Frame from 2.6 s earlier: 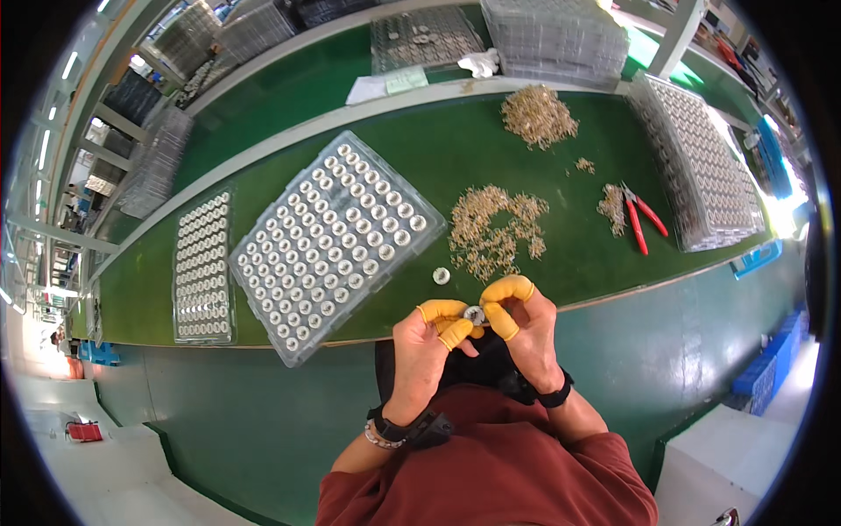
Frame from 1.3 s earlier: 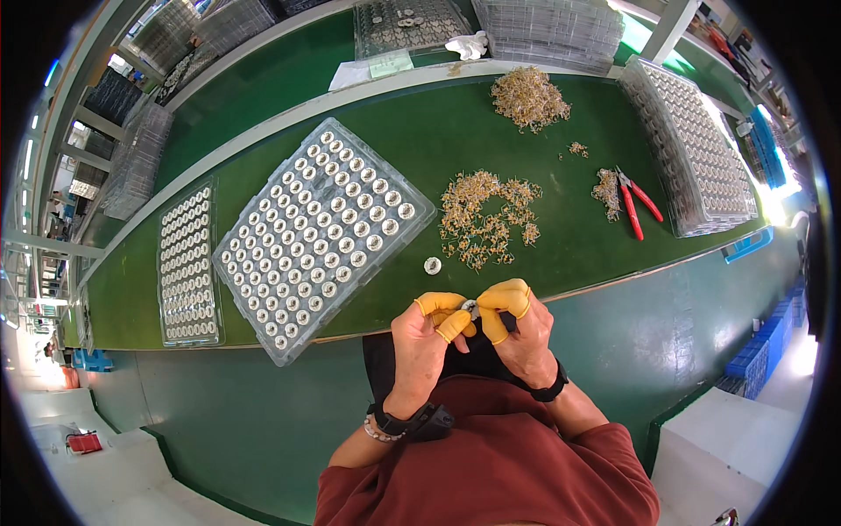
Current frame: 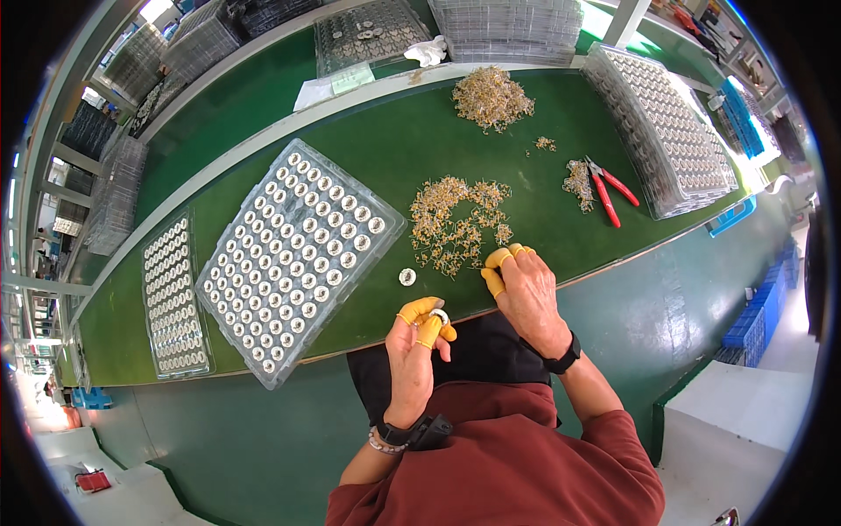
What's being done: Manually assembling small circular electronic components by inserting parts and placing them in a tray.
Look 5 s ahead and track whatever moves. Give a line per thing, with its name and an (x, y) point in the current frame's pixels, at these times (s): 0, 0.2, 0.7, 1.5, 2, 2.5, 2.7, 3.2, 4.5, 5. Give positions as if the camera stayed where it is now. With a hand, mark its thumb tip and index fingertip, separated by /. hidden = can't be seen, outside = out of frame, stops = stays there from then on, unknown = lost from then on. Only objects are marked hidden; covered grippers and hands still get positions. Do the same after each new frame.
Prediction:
small round white component: (439, 317) (441, 318) (457, 329) (462, 336) (462, 337) (460, 332) (404, 310) (290, 217) hidden hidden
small round white component: hidden hidden hidden hidden hidden hidden hidden hidden (270, 198) (365, 279)
left hand: (427, 318)/(437, 304) (435, 317)/(444, 303) (455, 332)/(453, 319) (461, 342)/(458, 331) (460, 343)/(459, 330) (458, 336)/(456, 326) (399, 312)/(398, 299) (283, 217)/(278, 214) (261, 198)/(256, 193) (359, 281)/(353, 266)
right hand: (490, 274)/(499, 266) (498, 284)/(506, 275) (502, 281)/(505, 276) (471, 327)/(474, 319) (470, 333)/(474, 325) (471, 326)/(473, 305) (485, 272)/(490, 257) (493, 268)/(499, 263) (510, 268)/(514, 258) (500, 266)/(504, 257)

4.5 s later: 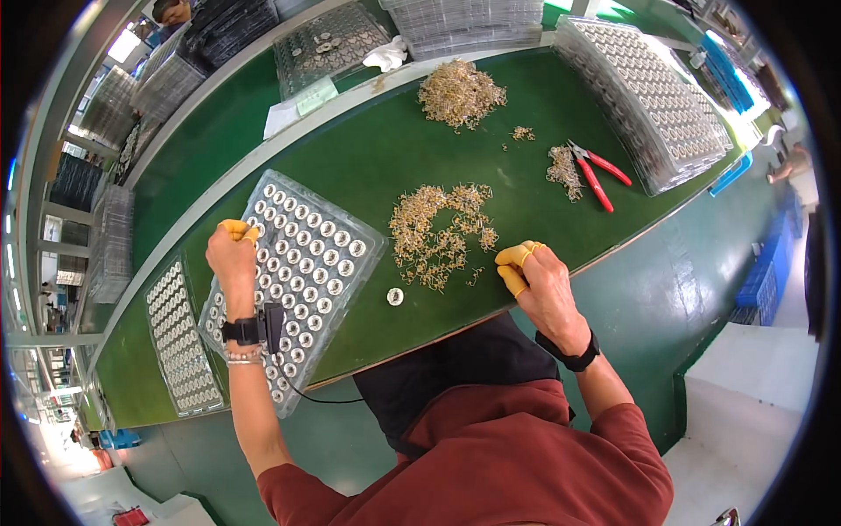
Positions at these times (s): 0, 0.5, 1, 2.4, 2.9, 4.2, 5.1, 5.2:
small round white component: (258, 230) (356, 304) (429, 338) (463, 335) (456, 338) (436, 339) (458, 339) (457, 341)
left hand: (248, 232)/(243, 228) (351, 307)/(343, 293) (426, 340)/(422, 326) (463, 340)/(460, 329) (451, 344)/(452, 334) (430, 343)/(431, 325) (454, 346)/(453, 334) (454, 347)/(453, 333)
right hand: (503, 273)/(506, 262) (493, 271)/(496, 262) (479, 281)/(486, 274) (474, 334)/(476, 333) (467, 336)/(470, 328) (482, 298)/(485, 286) (470, 327)/(474, 320) (469, 330)/(471, 323)

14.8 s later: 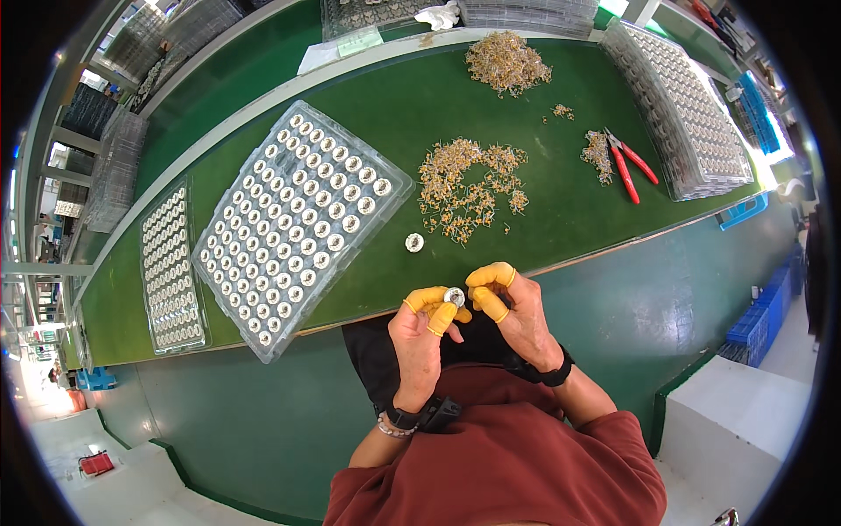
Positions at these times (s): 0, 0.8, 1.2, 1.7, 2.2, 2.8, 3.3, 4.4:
right hand: (474, 293)/(473, 280) (460, 311)/(465, 286) (458, 311)/(465, 287) (457, 311)/(464, 287) (457, 311)/(464, 287) (458, 309)/(463, 283) (460, 308)/(463, 281) (462, 303)/(464, 280)

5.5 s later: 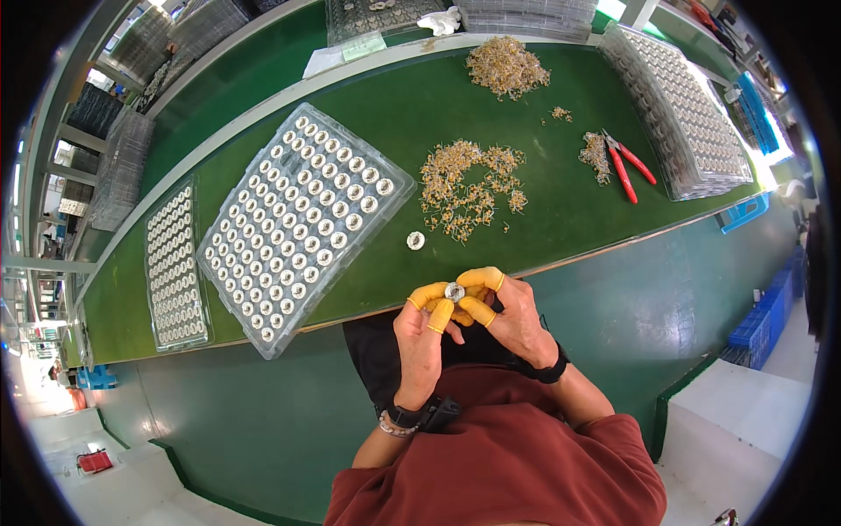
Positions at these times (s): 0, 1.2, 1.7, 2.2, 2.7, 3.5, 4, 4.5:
small round white component: (455, 292) (457, 293) (457, 304) (296, 236) (282, 171) hidden hidden hidden
left hand: (446, 301)/(452, 288) (444, 300)/(455, 289) (450, 305)/(450, 296) (292, 238)/(290, 228) (271, 169)/(268, 166) (299, 172)/(292, 171) (287, 173)/(284, 174) (281, 162)/(275, 156)
right hand: (463, 299)/(464, 277) (464, 301)/(467, 279) (470, 312)/(469, 299) (494, 244)/(494, 236) (493, 254)/(493, 245) stops

